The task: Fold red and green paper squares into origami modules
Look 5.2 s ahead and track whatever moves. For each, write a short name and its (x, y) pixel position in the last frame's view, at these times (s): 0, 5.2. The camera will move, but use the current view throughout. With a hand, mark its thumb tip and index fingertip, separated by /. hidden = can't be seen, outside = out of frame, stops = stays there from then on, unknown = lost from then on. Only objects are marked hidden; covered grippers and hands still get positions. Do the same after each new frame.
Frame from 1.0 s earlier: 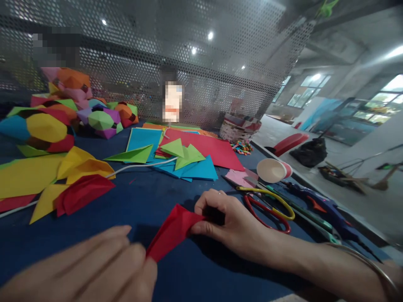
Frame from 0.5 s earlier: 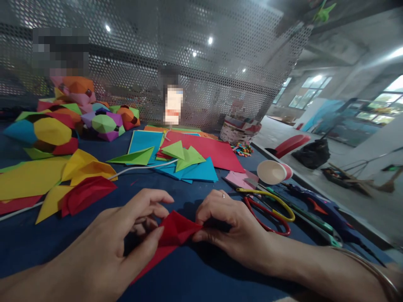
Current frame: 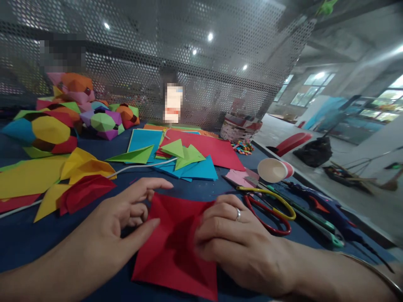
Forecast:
red paper square: (180, 241) (180, 250)
right hand: (207, 235)/(198, 258) outside/(184, 273)

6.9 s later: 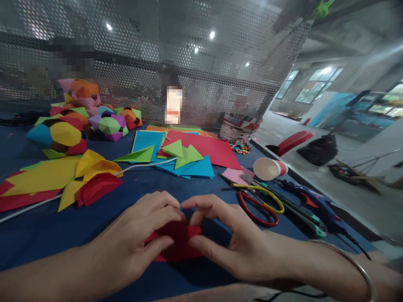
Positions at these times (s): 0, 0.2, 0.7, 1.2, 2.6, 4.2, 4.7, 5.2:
red paper square: (178, 239) (178, 239) (181, 236) (178, 242) (178, 235) (181, 234) (179, 227) (176, 232)
left hand: (164, 224)/(183, 226) (164, 224)/(185, 227) (136, 245)/(161, 252) (140, 249)/(166, 248) unknown
right hand: (192, 238)/(179, 207) (192, 236)/(181, 213) (199, 229)/(199, 237) (200, 243)/(198, 254) (193, 219)/(203, 228) (194, 222)/(195, 209) (193, 248)/(180, 252) (194, 250)/(185, 255)

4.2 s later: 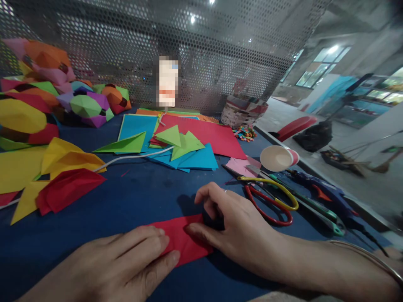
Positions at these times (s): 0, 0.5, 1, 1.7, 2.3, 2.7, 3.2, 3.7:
red paper square: (179, 241) (177, 237) (174, 241) (176, 249) (173, 245) (172, 248) (166, 247) (174, 250)
right hand: (195, 224)/(196, 209) (196, 270)/(179, 269) (198, 268)/(185, 268) (234, 243)/(214, 276) (180, 267)/(195, 262) (178, 265)/(191, 262) (179, 264)/(191, 261) (193, 248)/(196, 264)

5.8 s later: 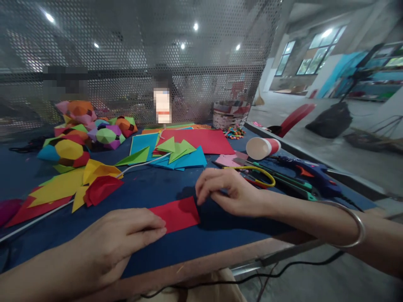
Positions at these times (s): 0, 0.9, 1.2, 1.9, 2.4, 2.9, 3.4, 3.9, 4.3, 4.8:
red paper square: (175, 216) (165, 197) (161, 194) (163, 214) (166, 209) stops
right hand: (206, 193)/(198, 208) (175, 189)/(179, 196) (182, 186)/(175, 174) (180, 213)/(173, 216) (182, 215)/(174, 214) (180, 225)/(178, 217) (176, 201)/(193, 211) (185, 200)/(198, 205) stops

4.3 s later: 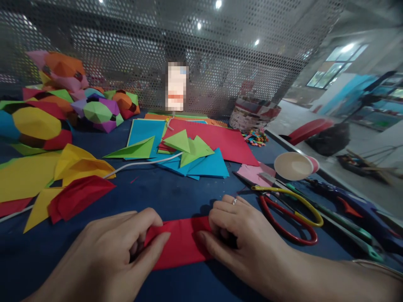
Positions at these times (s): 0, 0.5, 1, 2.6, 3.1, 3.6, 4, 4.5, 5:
red paper square: (181, 242) (181, 241) (190, 240) (180, 248) (186, 244) (180, 253) (183, 261) (189, 247) (207, 251)
left hand: (161, 227)/(152, 242) (160, 224)/(152, 246) (162, 254)/(182, 254) (75, 297)/(142, 289) (140, 292)/(191, 291) outside/(157, 300) outside (179, 240)/(188, 229) (162, 242)/(181, 268)
right hand: (204, 228)/(223, 245) (205, 227)/(220, 244) (208, 228)/(194, 225) (231, 273)/(229, 284) (215, 281)/(184, 269) (230, 276)/(204, 281) (232, 249)/(219, 264) (209, 228)/(199, 216) (220, 251)/(229, 258)

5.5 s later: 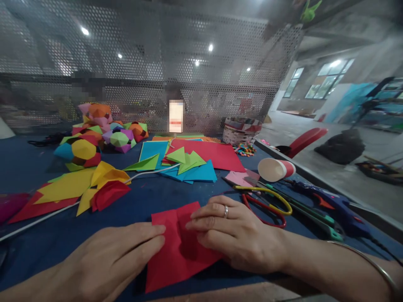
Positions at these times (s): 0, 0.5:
left hand: (133, 252)/(159, 245) (151, 249)/(167, 256)
right hand: (205, 238)/(201, 249) (190, 260)/(198, 259)

